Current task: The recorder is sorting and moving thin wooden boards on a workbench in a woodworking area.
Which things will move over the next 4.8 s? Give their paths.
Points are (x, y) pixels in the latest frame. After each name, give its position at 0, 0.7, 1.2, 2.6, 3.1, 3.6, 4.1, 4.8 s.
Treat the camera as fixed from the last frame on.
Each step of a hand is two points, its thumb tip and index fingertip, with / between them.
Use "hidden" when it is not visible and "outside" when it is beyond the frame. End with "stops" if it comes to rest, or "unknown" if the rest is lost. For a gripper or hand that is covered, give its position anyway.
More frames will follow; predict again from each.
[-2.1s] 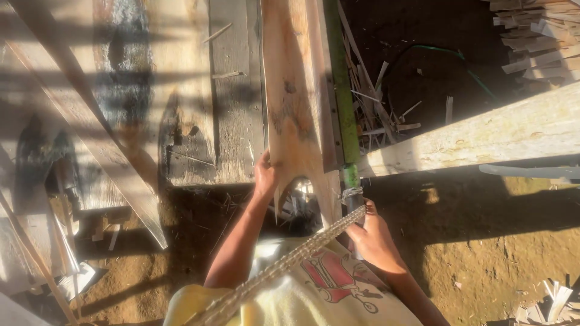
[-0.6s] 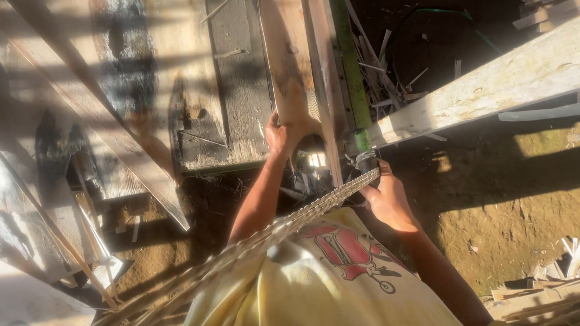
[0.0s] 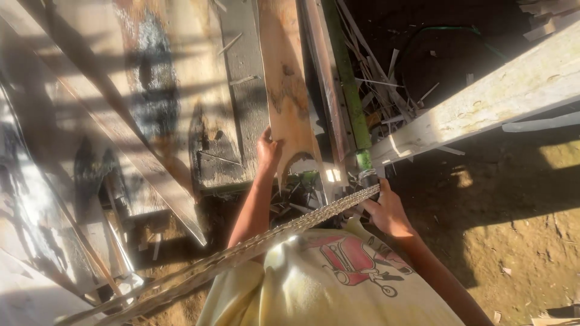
long thin wooden veneer board: (285, 77) (296, 91) (300, 70) (307, 84) (309, 89) (306, 93) (307, 90) (253, 78)
green cutter lever with rope-tied handle: (350, 86) (344, 78) (341, 79) (332, 80) (344, 88) (343, 95) (334, 98) (312, 100)
bundle of long veneer strips: hidden hidden hidden (362, 23) hidden hidden hidden (342, 79)
left hand: (282, 140)/(273, 124) (294, 177)/(293, 167) (300, 165)/(301, 154) (298, 171)/(301, 166) (309, 168)/(309, 159) (310, 154)/(304, 148) (309, 153)/(303, 149) (246, 163)/(233, 146)
right hand: (364, 197)/(371, 180) (362, 197)/(363, 182) (359, 196)/(356, 184) (351, 204)/(358, 184) (350, 206)/(357, 192) (352, 204)/(361, 192) (343, 207)/(355, 195) (349, 180)/(344, 175)

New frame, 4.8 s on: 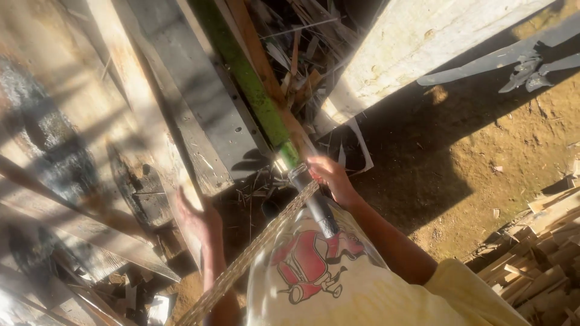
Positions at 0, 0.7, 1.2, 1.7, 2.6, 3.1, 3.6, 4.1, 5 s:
long thin wooden veneer board: (150, 113) (152, 66) stops
bundle of long veneer strips: (258, 59) (256, 75) (254, 69) (254, 71) (255, 0) (187, 63) (98, 113) stops
left hand: (200, 195)/(176, 187) (235, 143)/(213, 133) (240, 142)/(216, 132) (239, 142)/(214, 131) (245, 136)/(221, 127) (236, 140)/(214, 130) (244, 148)/(222, 139) (240, 133)/(212, 124) (241, 137)/(216, 131)
right hand: (314, 167)/(310, 158) (277, 142)/(290, 127) (273, 140)/(290, 131) (279, 130)/(292, 121) (290, 82)/(297, 77) (131, 28)/outside outside (283, 136)/(283, 136) (311, 122)/(313, 114)

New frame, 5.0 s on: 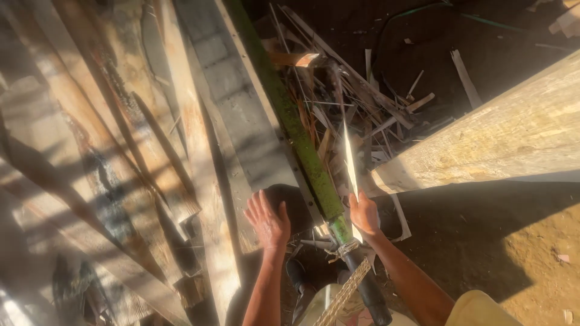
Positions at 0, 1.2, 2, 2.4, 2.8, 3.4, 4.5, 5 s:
long thin wooden veneer board: (199, 145) (217, 138) (224, 131) (244, 123) (251, 129) (266, 133) (284, 142) (291, 141)
green cutter lever with rope-tied handle: (290, 122) (290, 122) (290, 122) (290, 122) (290, 122) (322, 136) (327, 146) (323, 138)
bent dark-stained veneer strip: (349, 154) outside outside stops
left hand: (279, 201)/(255, 190) (243, 250)/(226, 254) (269, 220)/(271, 221) (274, 203)/(261, 195) (293, 213)/(281, 193) (308, 232)/(302, 215) (316, 239)/(309, 221) (322, 225)/(312, 209)
right hand: (350, 195)/(353, 187) (172, 231)/(138, 202) (300, 257)/(279, 237) (308, 229)/(297, 217) (353, 234)/(338, 220) (364, 279)/(368, 227) (375, 289)/(366, 242) (372, 277)/(367, 231)

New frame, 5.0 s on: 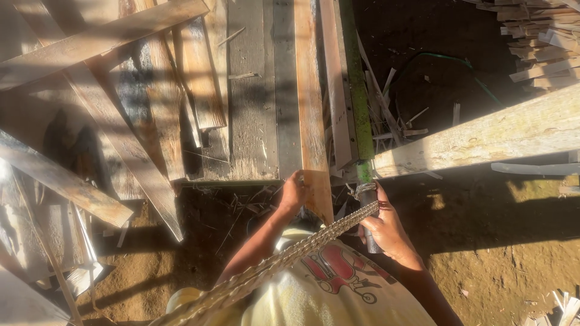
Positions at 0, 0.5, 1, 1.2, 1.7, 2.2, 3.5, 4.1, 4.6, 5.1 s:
long thin wooden veneer board: (311, 104) (317, 102) (319, 98) (317, 96) (314, 97) (310, 88) (279, 115) (206, 112) (187, 143) (170, 164)
green cutter lever with rope-tied handle: (358, 95) (350, 97) (357, 98) (359, 96) (337, 102) (362, 97) stops
left hand: (310, 187)/(304, 171) (311, 183)/(308, 169) (316, 161)/(306, 135) (312, 159)/(303, 132) (313, 163)/(301, 136) (299, 147)/(302, 136) (224, 162)/(227, 159) (193, 153)/(164, 122) (161, 173)/(156, 145) (129, 191)/(94, 177)
right hand: (360, 217)/(367, 181) (343, 214)/(354, 189) (354, 210)/(365, 181) (358, 209)/(367, 180) (337, 205)/(342, 200) (355, 203)/(357, 192) (270, 193)/(268, 189) (308, 186)/(305, 185) (295, 185)/(292, 178) (285, 147)/(281, 150)

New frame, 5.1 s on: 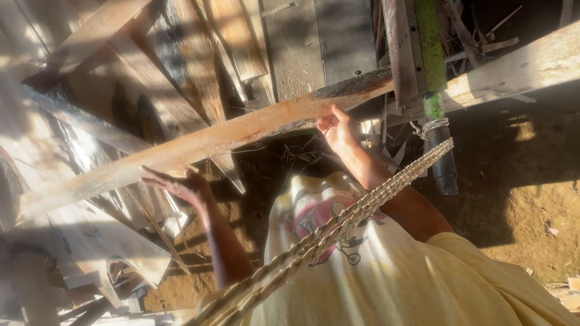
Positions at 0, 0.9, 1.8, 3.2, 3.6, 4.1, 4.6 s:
long thin wooden veneer board: (217, 138) (217, 126) (231, 89) (261, 93) (255, 97) (210, 80) (230, 77)
green cutter lever with rope-tied handle: (431, 54) (426, 62) (399, 52) (442, 44) (436, 38) (427, 47) (435, 60)
left hand: (186, 167)/(154, 158) (244, 119)/(236, 117) (294, 76)/(296, 77) (216, 121)/(214, 119) (255, 102)/(260, 105) (238, 81)/(226, 78) (243, 80)/(235, 77)
right hand: (334, 106)/(329, 110) (440, 148)/(406, 145) (389, 167)/(400, 151) (427, 168)/(427, 159) (428, 172)/(429, 155) (415, 172)/(423, 153) (422, 182)/(432, 160)

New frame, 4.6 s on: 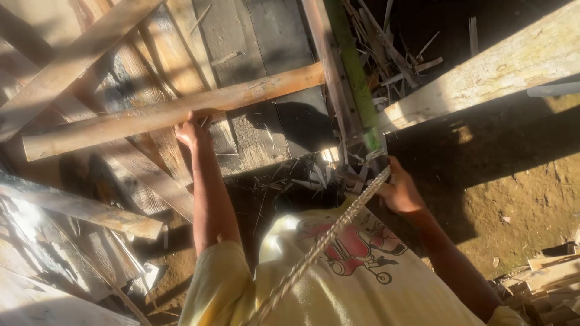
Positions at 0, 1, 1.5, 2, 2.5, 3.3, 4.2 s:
long thin wooden veneer board: (177, 111) (238, 87) (240, 99) (149, 236) (222, 66) (294, 82) (306, 26)
green cutter lever with rope-tied handle: (355, 72) (348, 45) (352, 48) (352, 48) (352, 48) (380, 64) (352, 32)
left hand: (189, 112)/(182, 110) (239, 111)/(241, 112) (231, 133)/(227, 113) (125, 221)/(126, 202) (272, 169)/(275, 157) (314, 157)/(296, 130) (310, 89)/(298, 63)
right hand: (372, 183)/(378, 161) (367, 167)/(370, 159) (329, 203)/(325, 188) (228, 104)/(219, 102) (277, 131)/(284, 135) (385, 175)/(380, 150) (377, 171)/(378, 141)

